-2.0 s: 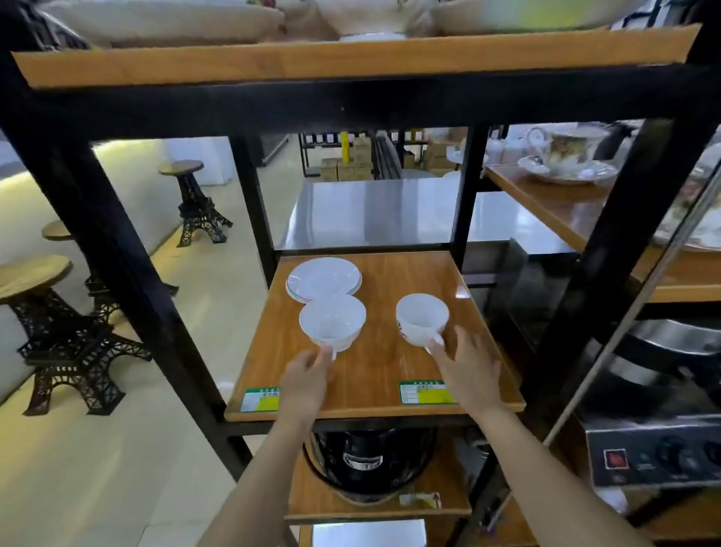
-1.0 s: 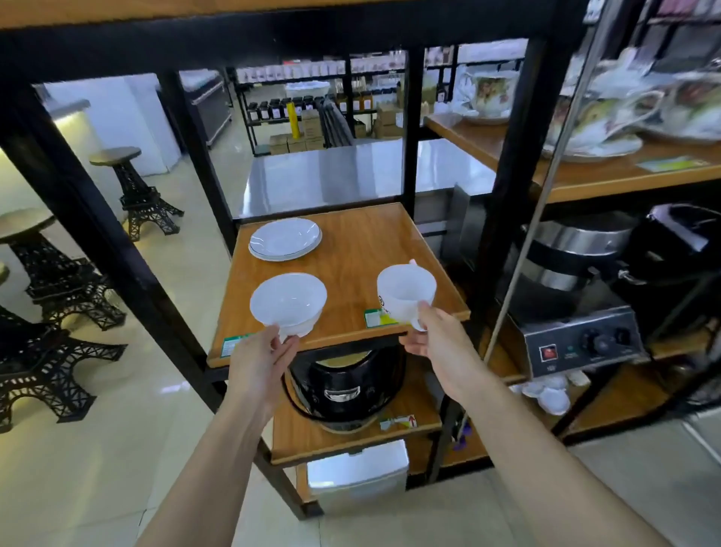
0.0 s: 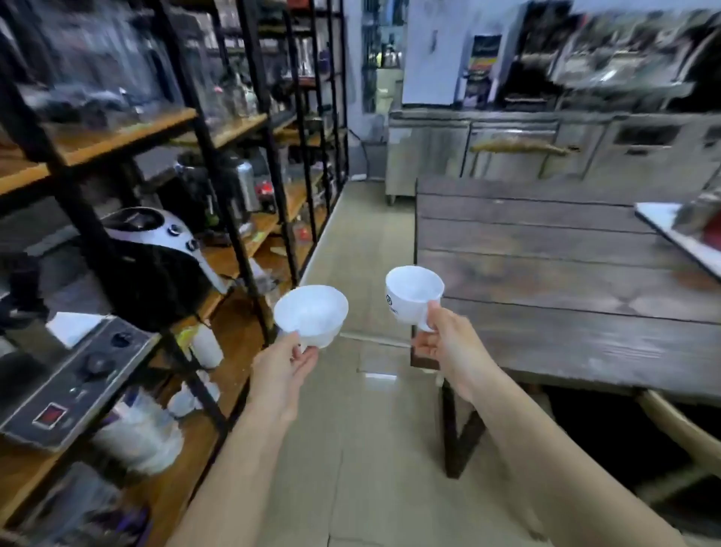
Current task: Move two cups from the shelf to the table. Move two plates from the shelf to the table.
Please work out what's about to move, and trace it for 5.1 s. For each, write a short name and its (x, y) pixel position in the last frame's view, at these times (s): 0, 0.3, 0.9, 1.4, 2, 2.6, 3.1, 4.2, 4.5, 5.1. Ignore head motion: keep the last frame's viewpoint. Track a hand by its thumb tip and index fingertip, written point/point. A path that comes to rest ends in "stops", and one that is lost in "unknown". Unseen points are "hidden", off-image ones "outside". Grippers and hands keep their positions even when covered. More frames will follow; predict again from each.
wide white cup: (311, 315) (462, 280) (519, 255) (505, 261) stops
small white cup with logo: (413, 293) (545, 279) (602, 272) (599, 279) stops
left hand: (301, 338)/(300, 343) (448, 298)/(452, 302) (511, 272)/(514, 271) (511, 274)/(506, 280) (511, 274)/(503, 286) (358, 290)/(329, 279) outside unknown
right hand: (430, 303)/(415, 318) (560, 288)/(551, 297) (613, 281)/(602, 285) (610, 285)/(599, 288) (622, 281)/(626, 295) (414, 280)/(422, 244) outside outside outside outside

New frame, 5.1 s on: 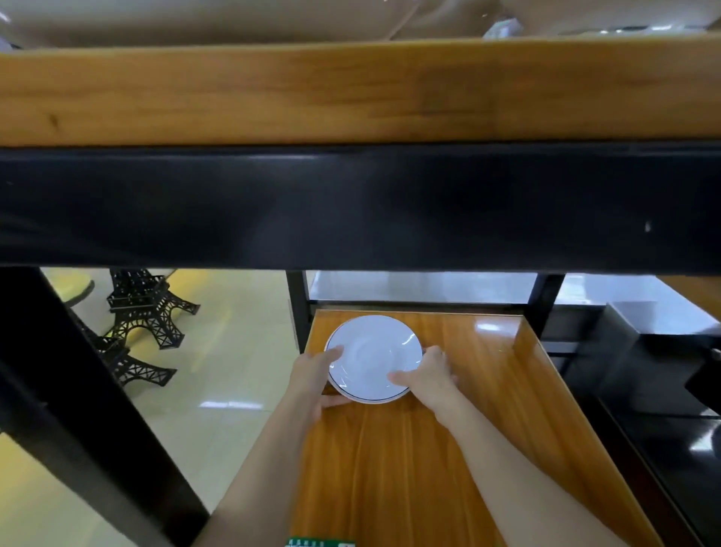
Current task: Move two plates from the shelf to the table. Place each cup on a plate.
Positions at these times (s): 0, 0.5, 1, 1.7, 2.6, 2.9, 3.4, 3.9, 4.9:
white saucer with dark rim: (373, 356) (394, 406) outside hidden hidden hidden hidden hidden hidden
plain white saucer: (373, 363) (394, 413) outside hidden hidden hidden hidden hidden hidden
left hand: (345, 348)/(331, 353) (373, 403)/(351, 392) outside unknown
right hand: (385, 373)/(418, 352) (413, 407)/(445, 373) outside unknown

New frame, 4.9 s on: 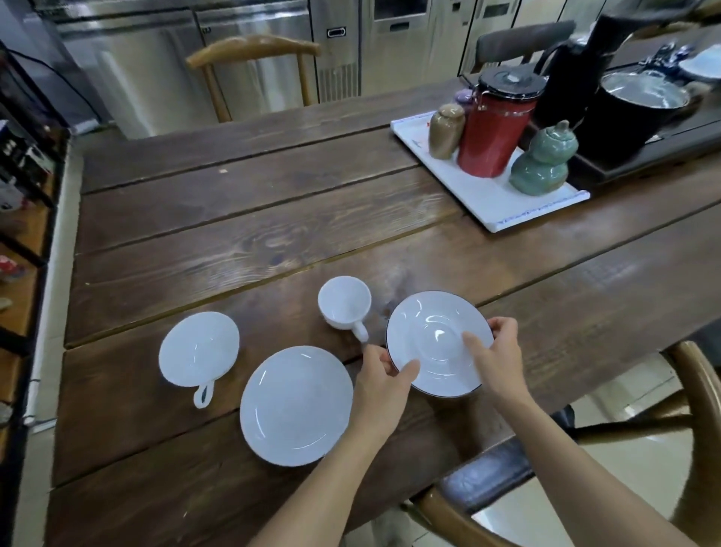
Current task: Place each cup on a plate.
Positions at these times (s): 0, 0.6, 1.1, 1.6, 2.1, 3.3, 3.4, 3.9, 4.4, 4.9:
wide white cup: (199, 351) (199, 351) (199, 351) (199, 351) (199, 351) (199, 351) (199, 351) (203, 347) (276, 383) (294, 387)
small white cup with logo: (345, 303) (345, 303) (345, 303) (370, 294) (434, 319) (441, 324) stops
left hand: (418, 358)/(399, 356) (402, 348)/(388, 338) (346, 337)/(302, 280) (383, 320)/(354, 283) (437, 345)/(417, 300) (183, 393)/(125, 348) (188, 399)/(141, 349) (201, 378)/(174, 338) (269, 416)/(246, 370) (256, 413)/(255, 373)
right hand: (466, 329)/(483, 322) (466, 327)/(475, 315) (377, 320)/(366, 272) (380, 319)/(374, 278) (437, 346)/(439, 301) (244, 373)/(236, 303) (235, 375)/(223, 313) (205, 377)/(203, 318) (286, 414)/(289, 355) (339, 403)/(318, 358)

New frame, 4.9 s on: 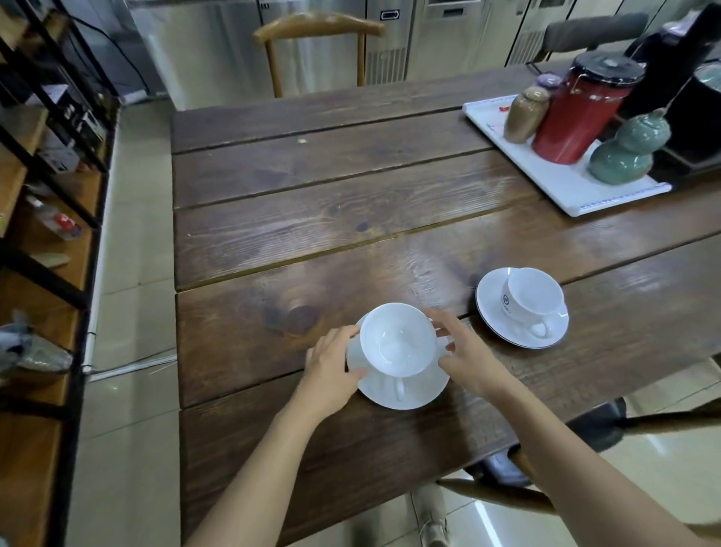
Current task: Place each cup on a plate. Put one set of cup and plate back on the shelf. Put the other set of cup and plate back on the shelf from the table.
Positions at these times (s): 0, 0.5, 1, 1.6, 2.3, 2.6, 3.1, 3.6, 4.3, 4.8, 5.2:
wide white cup: (398, 341) (397, 341) (318, 377) hidden hidden hidden hidden hidden hidden hidden hidden
plain white saucer: (399, 368) (398, 363) (326, 392) hidden hidden hidden hidden hidden hidden hidden hidden
left hand: (366, 360)/(361, 325) (372, 341)/(363, 350) (288, 398)/(273, 400) unknown
right hand: (441, 358)/(419, 317) (420, 338)/(424, 348) (345, 358)/(359, 345) unknown

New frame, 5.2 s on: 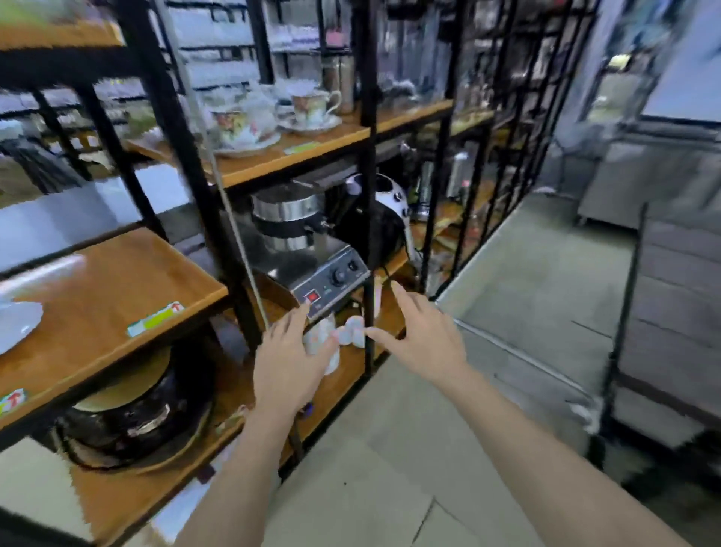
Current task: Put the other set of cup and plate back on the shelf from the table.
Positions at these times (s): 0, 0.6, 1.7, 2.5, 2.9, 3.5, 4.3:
small white cup with logo: hidden outside outside outside outside (345, 358) (111, 276)
white saucer with dark rim: hidden outside outside outside outside (349, 380) (115, 289)
left hand: (334, 328)/(306, 296) outside outside outside outside (332, 374)/(303, 372) (84, 281)/(74, 294)
right hand: (369, 324)/(393, 275) outside outside outside outside (361, 348)/(376, 330) (120, 259)/(149, 260)

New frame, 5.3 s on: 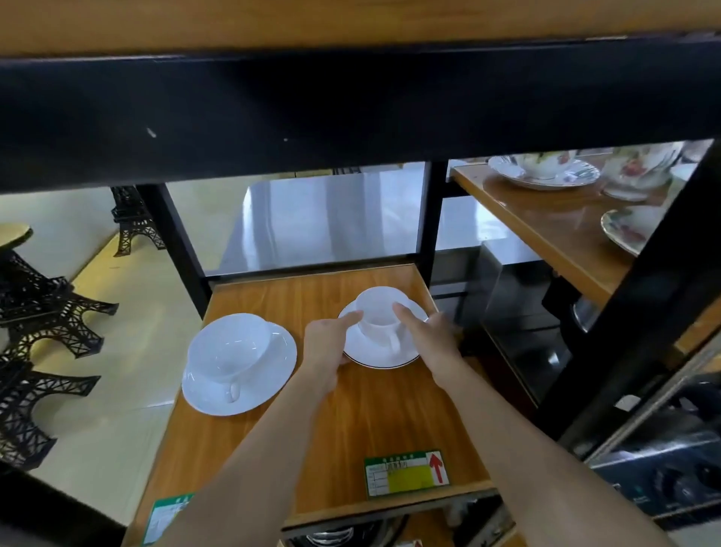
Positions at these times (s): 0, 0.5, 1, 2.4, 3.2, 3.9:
wide white cup: (229, 350) (229, 350) (229, 350) (234, 349) (245, 343) (263, 334)
plain white saucer: (240, 370) (240, 370) (240, 370) (240, 370) (247, 368) (266, 357)
left hand: (364, 313)/(351, 320) (341, 309)/(324, 298) (382, 329)/(360, 295) (200, 345)/(210, 333) (201, 385)/(194, 376) (220, 371)/(208, 356)
right hand: (393, 302)/(419, 313) (408, 295)/(420, 295) (393, 327)/(400, 293) (252, 374)/(255, 319) (282, 366)/(297, 349) (303, 357)/(313, 345)

